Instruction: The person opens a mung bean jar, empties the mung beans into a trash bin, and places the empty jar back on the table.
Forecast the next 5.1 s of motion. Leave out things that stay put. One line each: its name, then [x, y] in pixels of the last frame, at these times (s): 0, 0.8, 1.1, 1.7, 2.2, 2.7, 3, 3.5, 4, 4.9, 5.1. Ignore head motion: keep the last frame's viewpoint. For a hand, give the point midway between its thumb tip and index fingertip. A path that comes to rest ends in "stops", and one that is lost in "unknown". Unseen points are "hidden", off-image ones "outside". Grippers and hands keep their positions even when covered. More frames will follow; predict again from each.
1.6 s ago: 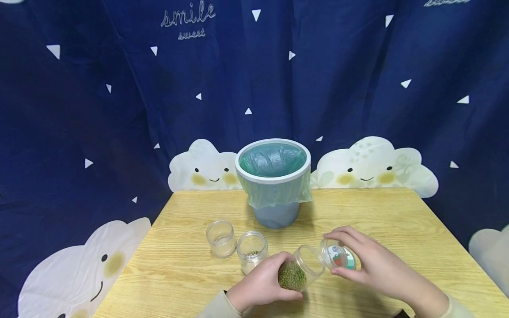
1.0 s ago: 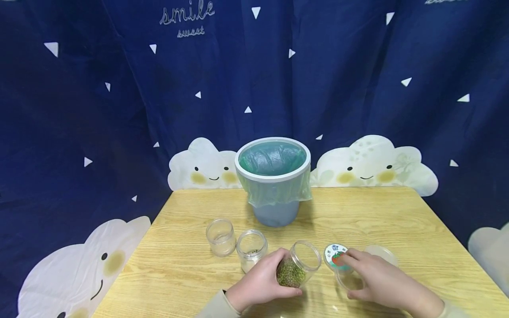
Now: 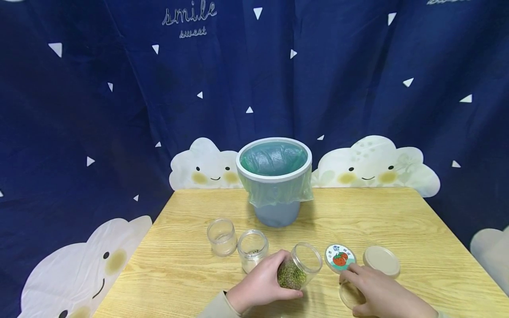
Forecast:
clear plastic mung bean jar: [300, 268] [294, 261] [288, 252] [285, 239] [288, 238] [293, 242] [295, 245] [294, 248] [284, 238] [240, 176] [236, 166]
left hand: [303, 278] [297, 272] [292, 261] [290, 249] [293, 248] [297, 253] [299, 255] [299, 257] [291, 247] [246, 184] [242, 174]
right hand: [346, 299] [344, 284] [346, 264] [341, 215] [327, 181] [314, 167] [307, 166] [305, 170] stops

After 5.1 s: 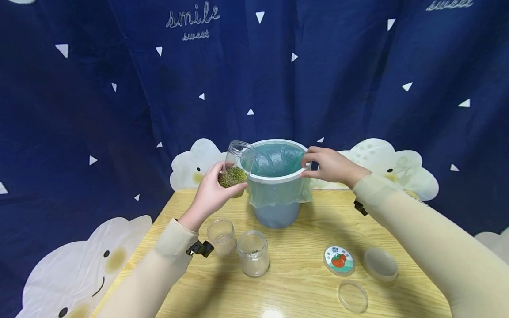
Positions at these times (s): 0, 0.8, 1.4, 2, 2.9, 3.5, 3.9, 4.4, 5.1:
clear plastic mung bean jar: [237, 166] [238, 152] [238, 153] [238, 157] stops
left hand: [242, 174] [238, 160] [238, 159] [239, 161] stops

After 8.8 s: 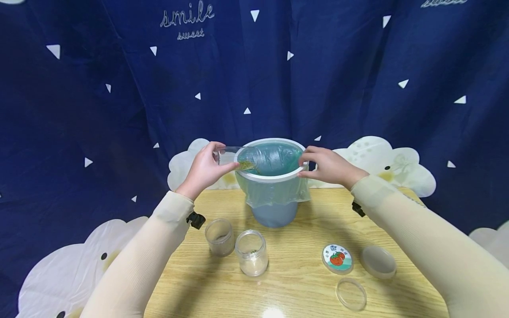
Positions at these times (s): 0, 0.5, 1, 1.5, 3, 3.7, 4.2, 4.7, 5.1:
clear plastic mung bean jar: [239, 159] [239, 159] [240, 158] [242, 158] [247, 153] [252, 152] stops
left hand: [234, 156] [234, 155] [235, 155] [235, 156] [245, 142] [253, 140] [250, 147] [244, 152] [244, 155]

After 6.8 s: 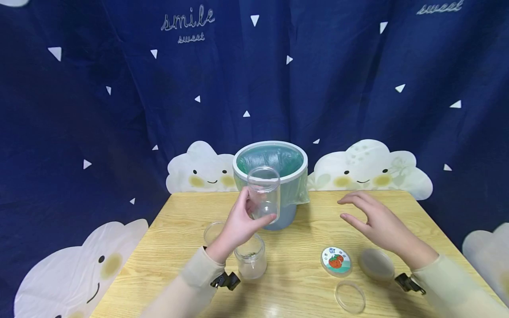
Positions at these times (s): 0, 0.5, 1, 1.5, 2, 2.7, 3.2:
clear plastic mung bean jar: [263, 193] [280, 227] [287, 252] [285, 266] [285, 270] stops
left hand: [271, 202] [287, 237] [293, 259] [291, 271] [290, 278] [290, 281] [288, 282]
right hand: [342, 210] [340, 223] [333, 244] [330, 261] [329, 264] [329, 268] [330, 269]

